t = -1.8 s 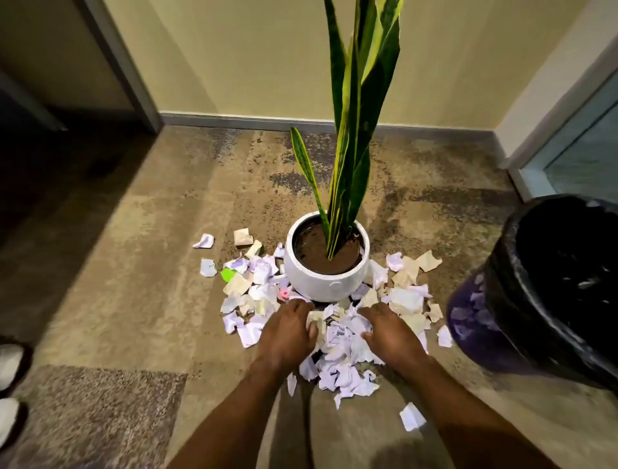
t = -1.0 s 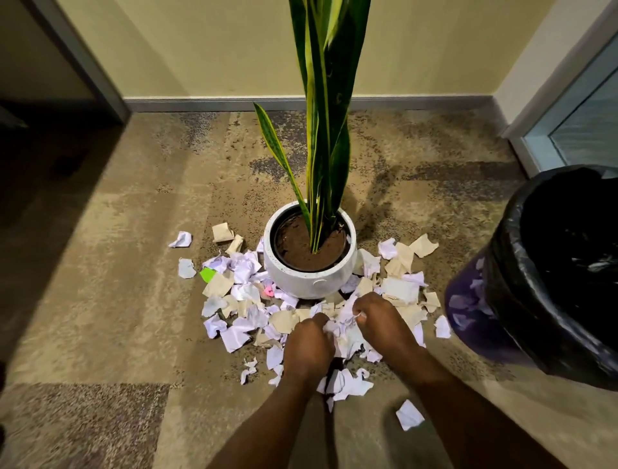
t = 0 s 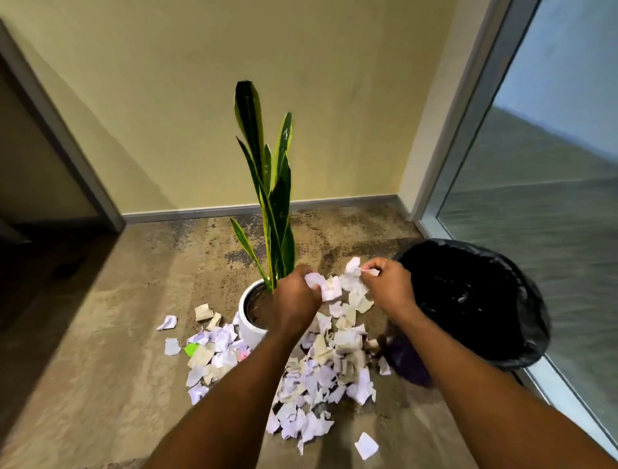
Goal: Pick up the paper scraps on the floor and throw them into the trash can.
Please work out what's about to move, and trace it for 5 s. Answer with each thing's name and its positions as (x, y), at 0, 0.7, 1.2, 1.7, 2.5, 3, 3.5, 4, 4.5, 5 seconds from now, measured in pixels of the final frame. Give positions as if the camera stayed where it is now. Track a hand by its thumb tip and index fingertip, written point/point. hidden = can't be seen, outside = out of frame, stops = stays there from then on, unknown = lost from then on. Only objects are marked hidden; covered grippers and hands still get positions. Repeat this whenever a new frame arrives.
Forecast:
bunch of white paper scraps: (340, 280) (442, 266) (449, 266) (446, 337) stops
bunch of white and beige paper scraps: hidden hidden hidden hidden (319, 375) (319, 375) (317, 376) (320, 352) (332, 298) (412, 252)
left hand: (315, 285)/(313, 268) (419, 262)/(424, 256) (434, 262)/(436, 251) (413, 256)/(417, 246) (307, 368)/(303, 352) (311, 380)/(303, 355) (303, 383)/(300, 359) (302, 360)/(307, 345) (317, 298)/(321, 286) (396, 251)/(401, 237)
right hand: (364, 275)/(361, 275) (469, 256)/(468, 260) (471, 259)/(465, 261) (429, 265)/(427, 257) (325, 379)/(323, 351) (323, 385)/(318, 359) (327, 380)/(321, 363) (336, 352)/(332, 348) (345, 300)/(346, 306) (430, 255)/(424, 256)

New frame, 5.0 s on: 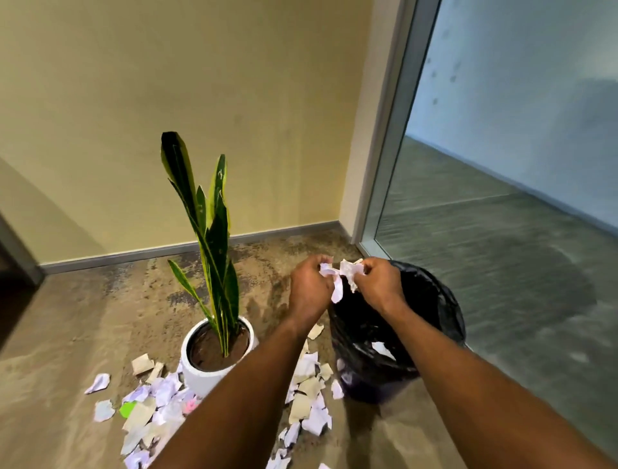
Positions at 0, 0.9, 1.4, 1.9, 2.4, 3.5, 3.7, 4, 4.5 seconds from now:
bunch of white and beige paper scraps: (342, 275) (373, 280) (374, 295) hidden hidden hidden hidden hidden hidden
bunch of beige and white paper scraps: hidden hidden hidden hidden (294, 407) (294, 407) (293, 412) (293, 409) (282, 410)
left hand: (328, 275)/(332, 262) (361, 288)/(359, 272) (362, 289)/(361, 271) (296, 310)/(302, 293) (283, 431)/(281, 404) (298, 446)/(302, 414) (295, 444)/(300, 425) (283, 450)/(290, 435) (260, 424)/(274, 407)
right hand: (359, 275)/(353, 277) (387, 286)/(390, 292) (381, 291)/(381, 285) (308, 307)/(303, 287) (307, 457)/(300, 397) (309, 441)/(295, 405) (313, 426)/(303, 416) (307, 416)/(304, 410) (297, 403)/(297, 395)

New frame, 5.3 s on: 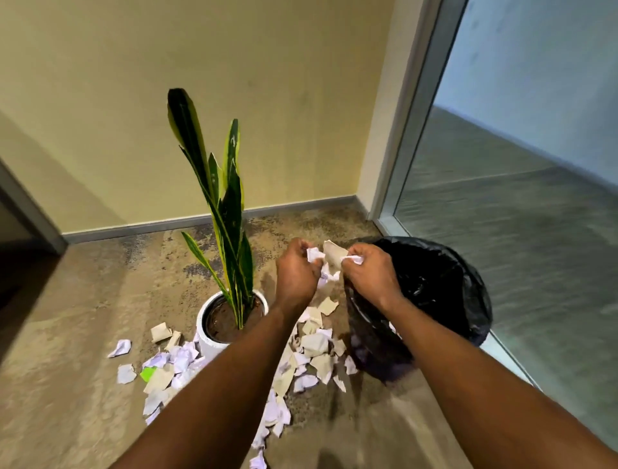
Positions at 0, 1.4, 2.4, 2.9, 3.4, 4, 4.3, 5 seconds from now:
bunch of beige and white paper scraps: (332, 256) (402, 331) stops
bunch of beige and lilac paper scraps: hidden hidden hidden (281, 383) (277, 392) (276, 387) (283, 372) (288, 365)
left hand: (321, 259)/(313, 247) (365, 250)/(367, 247) (280, 415)/(272, 396) (266, 400)/(269, 397) (269, 398)/(273, 396) (274, 397)/(267, 382) (280, 383)/(274, 390) (278, 375)/(281, 379)
right hand: (346, 263)/(345, 264) (396, 264)/(396, 253) (303, 382)/(294, 377) (300, 391)/(291, 378) (287, 386)/(274, 365) (283, 378)/(280, 373) (294, 358)/(293, 360) (298, 360)/(297, 362)

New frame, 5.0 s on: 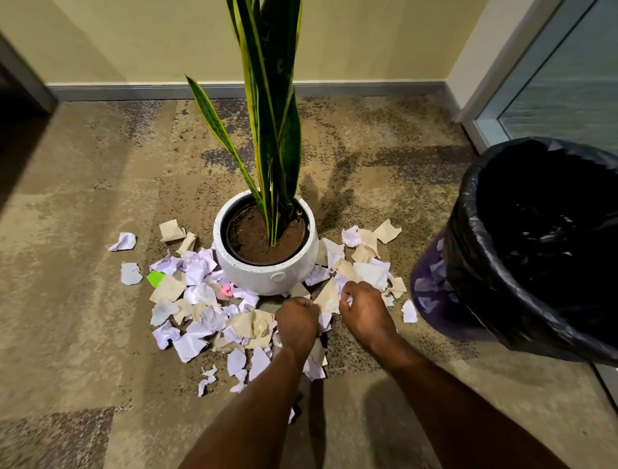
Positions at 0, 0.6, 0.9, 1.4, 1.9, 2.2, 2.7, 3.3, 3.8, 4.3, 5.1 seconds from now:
bunch of beige and lilac paper scraps: (330, 297) (349, 260) (389, 204) outside (611, 200) (563, 256) hidden hidden hidden hidden hidden
beige paper scraps: hidden hidden hidden hidden hidden hidden hidden (305, 357) (305, 356) (302, 347) (290, 347)
left hand: (317, 308)/(321, 315) (335, 272)/(336, 277) (361, 226)/(365, 235) (573, 186)/(578, 192) (586, 189)/(590, 195) (572, 192)/(589, 187) (428, 189)/(449, 162) (280, 371)/(283, 337) (286, 361)/(291, 350) (280, 358)/(278, 364) (266, 352)/(274, 358)
right hand: (346, 295)/(344, 298) (370, 258)/(362, 264) (427, 204)/(419, 213) outside outside outside (468, 194)/(464, 154) (310, 365)/(310, 329) (335, 335)/(318, 328) (328, 328)/(312, 309) (293, 339)/(292, 337)

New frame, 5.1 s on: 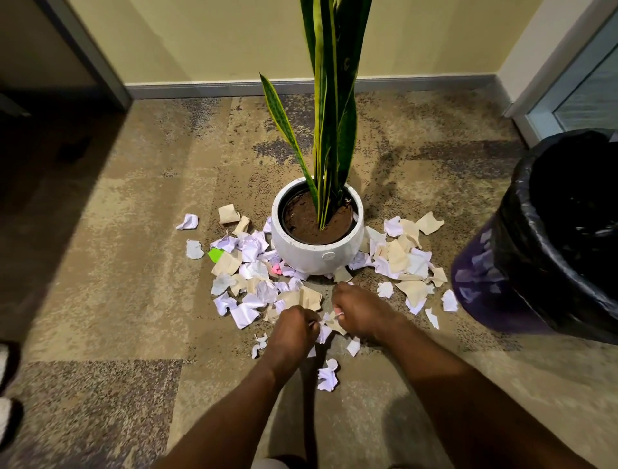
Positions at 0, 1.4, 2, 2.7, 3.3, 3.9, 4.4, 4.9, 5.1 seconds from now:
crumpled white paper scraps: (327, 375) (345, 386) (345, 349) (362, 292) (483, 180) outside outside (595, 272) (595, 272)
beige paper scraps: (335, 322) (378, 307) (377, 304) (377, 286) (529, 155) outside outside stops
left hand: (313, 324)/(321, 330) (348, 384)/(346, 355) (344, 348)/(336, 354) (364, 292)/(355, 297) (484, 184)/(471, 195) outside outside outside outside
right hand: (338, 315)/(337, 313) (392, 299)/(382, 298) (391, 293)/(375, 273) (387, 271)/(381, 270) (581, 126)/(559, 133) outside outside outside outside

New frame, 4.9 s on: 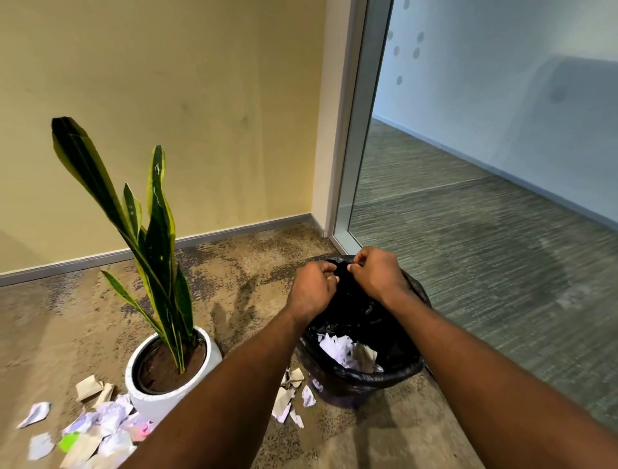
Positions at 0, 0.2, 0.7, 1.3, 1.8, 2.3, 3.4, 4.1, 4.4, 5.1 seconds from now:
crumpled beige paper scrap: hidden hidden hidden hidden hidden hidden (243, 408) (234, 389) (238, 377) (285, 285)
crumpled lilac-white paper scrap: hidden hidden hidden (278, 360) (277, 368) (275, 376) (258, 374) (262, 354) (240, 334) (325, 256)
left hand: (331, 275)/(335, 266) (303, 272)/(311, 264) (229, 365)/(235, 355) (254, 375)/(255, 369) (262, 373)/(260, 371) (253, 371)/(253, 370) (235, 417)/(240, 409) (227, 398)/(230, 408) (230, 378)/(233, 384) (277, 287)/(278, 303)
right hand: (352, 265)/(354, 268) (317, 262)/(318, 255) (256, 351)/(250, 342) (272, 384)/(267, 372) (274, 361)/(270, 367) (280, 375)/(280, 369) (257, 390)/(246, 374) (270, 366)/(270, 368) (252, 347)/(253, 351) (333, 278)/(332, 285)

